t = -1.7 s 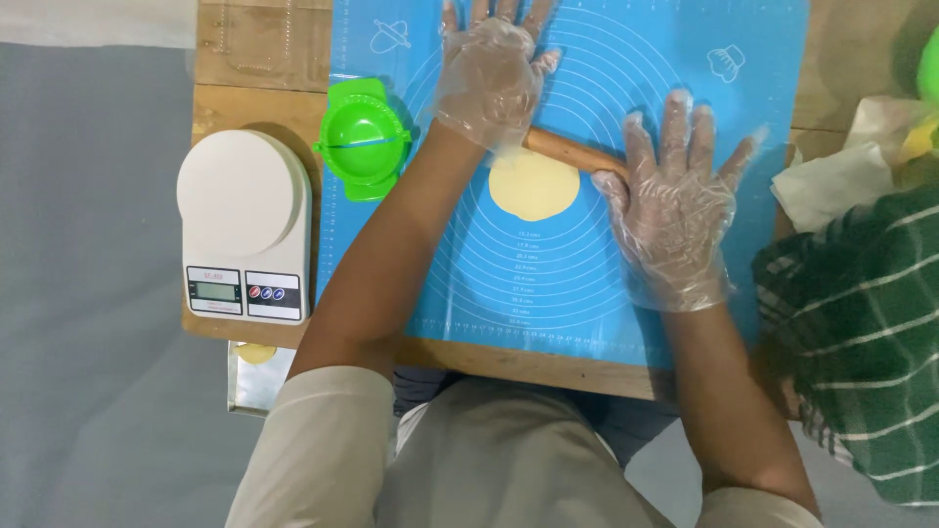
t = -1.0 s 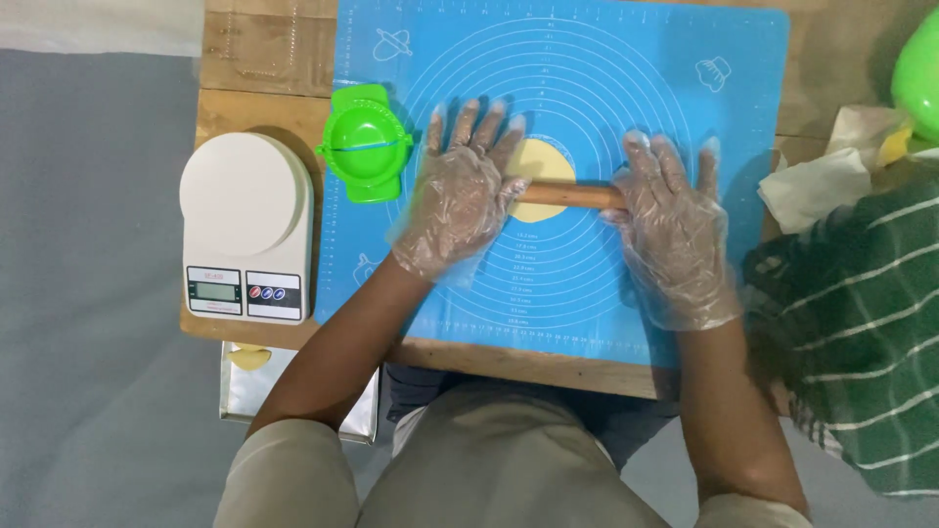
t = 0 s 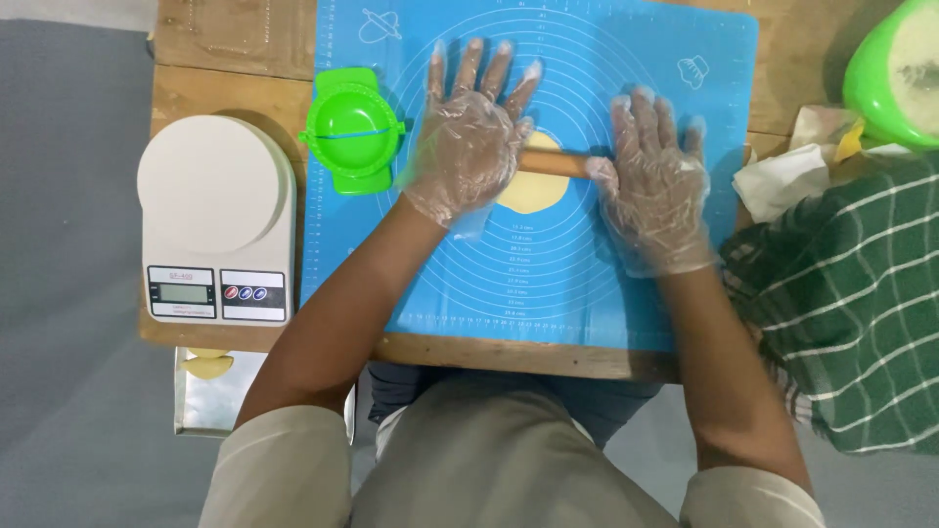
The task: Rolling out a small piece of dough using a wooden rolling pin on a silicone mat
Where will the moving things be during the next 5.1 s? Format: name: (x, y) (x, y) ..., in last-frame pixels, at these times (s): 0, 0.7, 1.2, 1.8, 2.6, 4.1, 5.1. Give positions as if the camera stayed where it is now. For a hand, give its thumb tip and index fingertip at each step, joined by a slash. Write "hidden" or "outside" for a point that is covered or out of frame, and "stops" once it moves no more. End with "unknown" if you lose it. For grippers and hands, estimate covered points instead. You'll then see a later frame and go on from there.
wooden rolling pin: (560, 164) (563, 201) (555, 218) (564, 169) (577, 166) (580, 193) (566, 197)
left hand: (531, 121)/(537, 65) (526, 158)/(547, 105) (492, 194)/(512, 141) (507, 139)/(510, 114) (496, 183)/(490, 129) (496, 219)/(496, 185) (528, 182)/(553, 135)
right hand: (592, 164)/(617, 101) (557, 242)/(614, 183) (556, 278)/(593, 220) (618, 201)/(614, 159) (597, 191)/(620, 128) (613, 207)/(615, 167) (573, 234)/(626, 175)

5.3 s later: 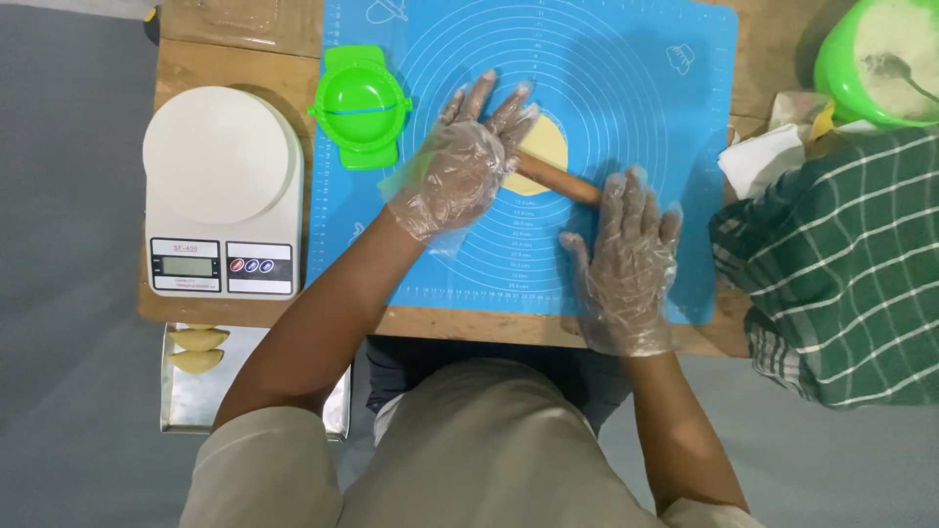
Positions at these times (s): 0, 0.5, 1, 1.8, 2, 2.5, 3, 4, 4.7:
wooden rolling pin: (562, 182) (562, 206) (560, 185) (562, 153) (568, 157) (580, 166) (569, 173) (561, 176) (560, 151)
left hand: (518, 155)/(537, 106) (475, 184)/(506, 157) (500, 167)/(497, 121) (517, 96)/(534, 51) (512, 113)/(524, 61) (499, 176)/(505, 116) (491, 218)/(504, 165) (501, 184)/(503, 133) (520, 104)/(511, 45)
right hand: (562, 230)/(616, 175) (556, 272)/(596, 214) (593, 215)/(605, 166) (596, 175)/(619, 122) (602, 179)/(617, 128) (602, 178)/(616, 131) (597, 182)/(603, 141) (587, 195)/(610, 139) (605, 130)/(631, 72)

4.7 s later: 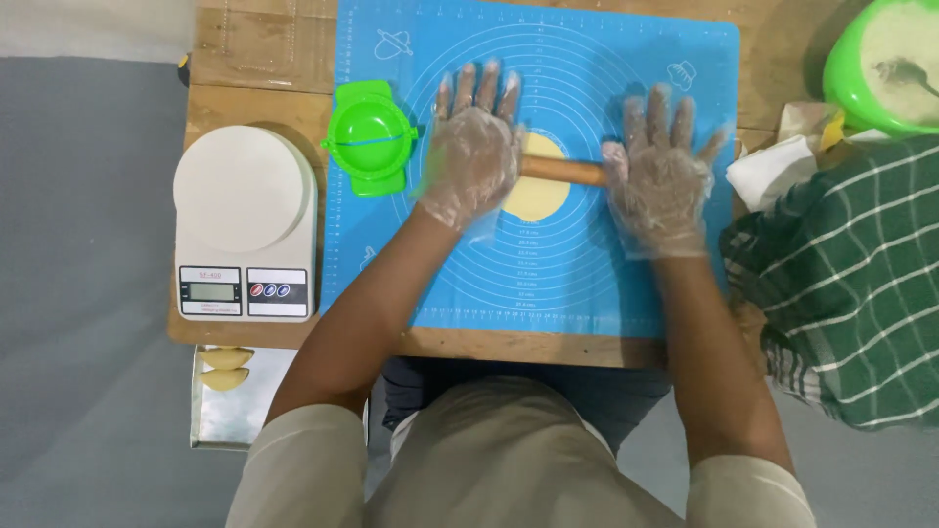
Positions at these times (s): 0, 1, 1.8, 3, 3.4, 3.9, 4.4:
wooden rolling pin: (568, 172) (579, 208) (556, 142) (542, 155) (521, 140) (534, 156) (553, 179)
left hand: (527, 129)/(516, 74) (521, 208)/(520, 152) (510, 92)/(506, 36) (491, 157)/(471, 102) (470, 119)/(459, 61) (488, 158)/(476, 102) (479, 219)/(487, 160)
right hand: (611, 151)/(635, 93) (598, 228)/(629, 171) (591, 90)/(616, 37) (559, 114)/(578, 55) (532, 72)/(552, 17) (549, 117)/(573, 58) (573, 190)/(591, 131)

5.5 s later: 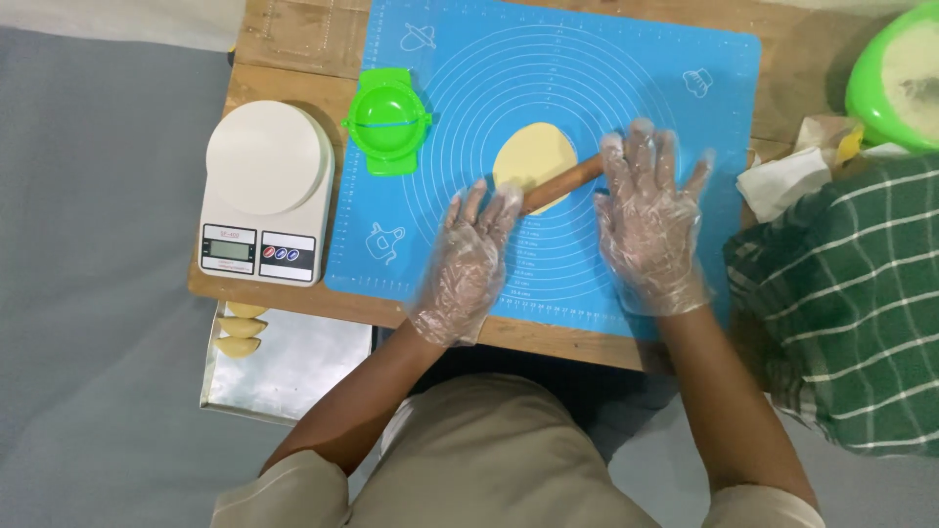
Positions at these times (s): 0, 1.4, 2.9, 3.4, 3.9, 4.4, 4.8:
wooden rolling pin: (566, 182) (582, 171) (589, 149) (574, 206) (560, 197) (541, 138) (537, 143)
left hand: (496, 240)/(515, 196) (542, 148)/(540, 97) (567, 100)/(566, 47) (512, 205)/(515, 170) (515, 210)/(503, 164) (498, 80)/(500, 28) (508, 95)/(518, 43)
right hand: (598, 197)/(610, 138) (605, 199)/(630, 141) (626, 122)/(670, 71) (585, 246)/(622, 190) (590, 211)/(608, 155) (573, 91)/(603, 45) (567, 106)/(605, 61)

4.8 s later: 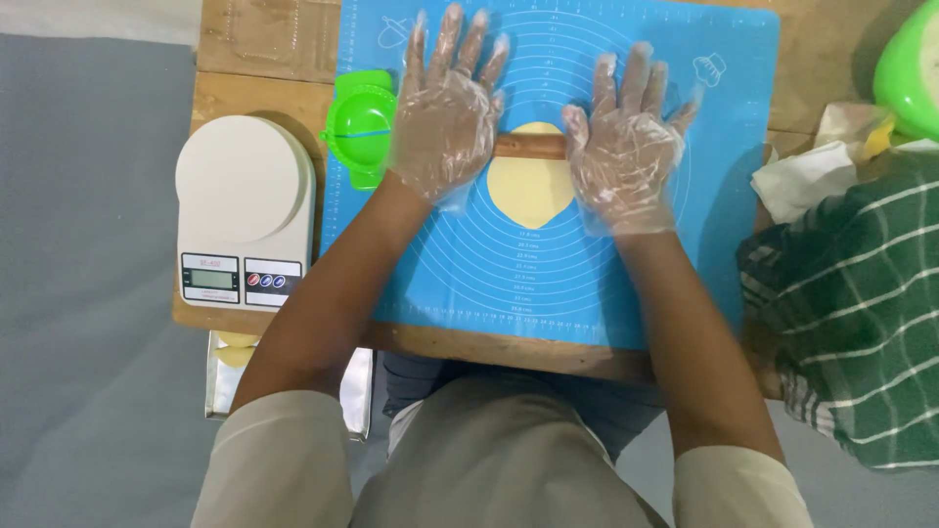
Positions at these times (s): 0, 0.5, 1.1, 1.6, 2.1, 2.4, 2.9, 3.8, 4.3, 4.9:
wooden rolling pin: (537, 147) (552, 191) (560, 213) (565, 192) (555, 238) (543, 253) (551, 233) (703, 200) (691, 213) (691, 213)
flat pale yellow dough piece: (533, 176) (533, 176) (533, 176) (533, 176) (533, 176) (533, 176) (533, 176) (542, 188) (559, 192) (532, 170)
left hand: (504, 97)/(512, 37) (496, 193)/(496, 134) (487, 242)/(499, 203) (524, 174)/(535, 126) (508, 195)/(532, 157) (484, 210)/(499, 176) (465, 160)/(474, 130) (553, 146)/(543, 149) (524, 165)/(530, 160) (485, 170)/(513, 162)
right hand: (569, 106)/(611, 52) (564, 217)/(586, 153) (579, 264)/(598, 204) (608, 187)/(631, 137) (539, 299)/(596, 242) (526, 328)/(562, 271) (611, 290)/(601, 263) (647, 258)/(680, 226) (577, 212)/(587, 200) (603, 209)/(581, 202)

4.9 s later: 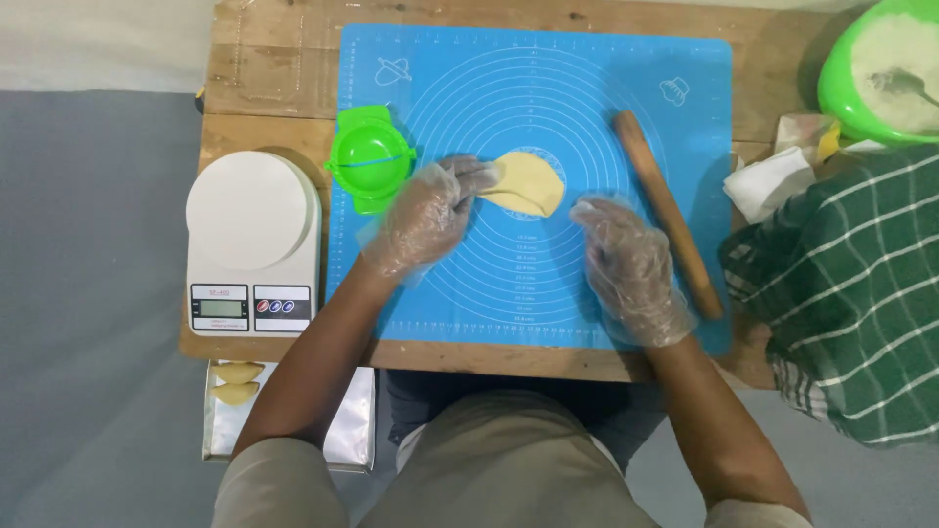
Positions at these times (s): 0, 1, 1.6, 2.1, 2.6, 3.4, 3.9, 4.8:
wooden rolling pin: (668, 214) (607, 197) (561, 199) (567, 176) (562, 185) (556, 190) (559, 175) (563, 178)
left hand: (479, 187)/(504, 178) (498, 250)/(498, 235) (499, 190)/(485, 138) (484, 96)/(501, 58) (474, 147)/(476, 93) (511, 120)/(507, 64) (537, 86)/(538, 26) (535, 113)/(544, 53)
right hand: (590, 216)/(569, 211) (626, 220)/(635, 194) (582, 213)/(591, 166) (594, 194)/(618, 149) (603, 200)/(612, 177) (599, 206)/(605, 160) (594, 199)/(607, 155) (596, 195)/(614, 170)

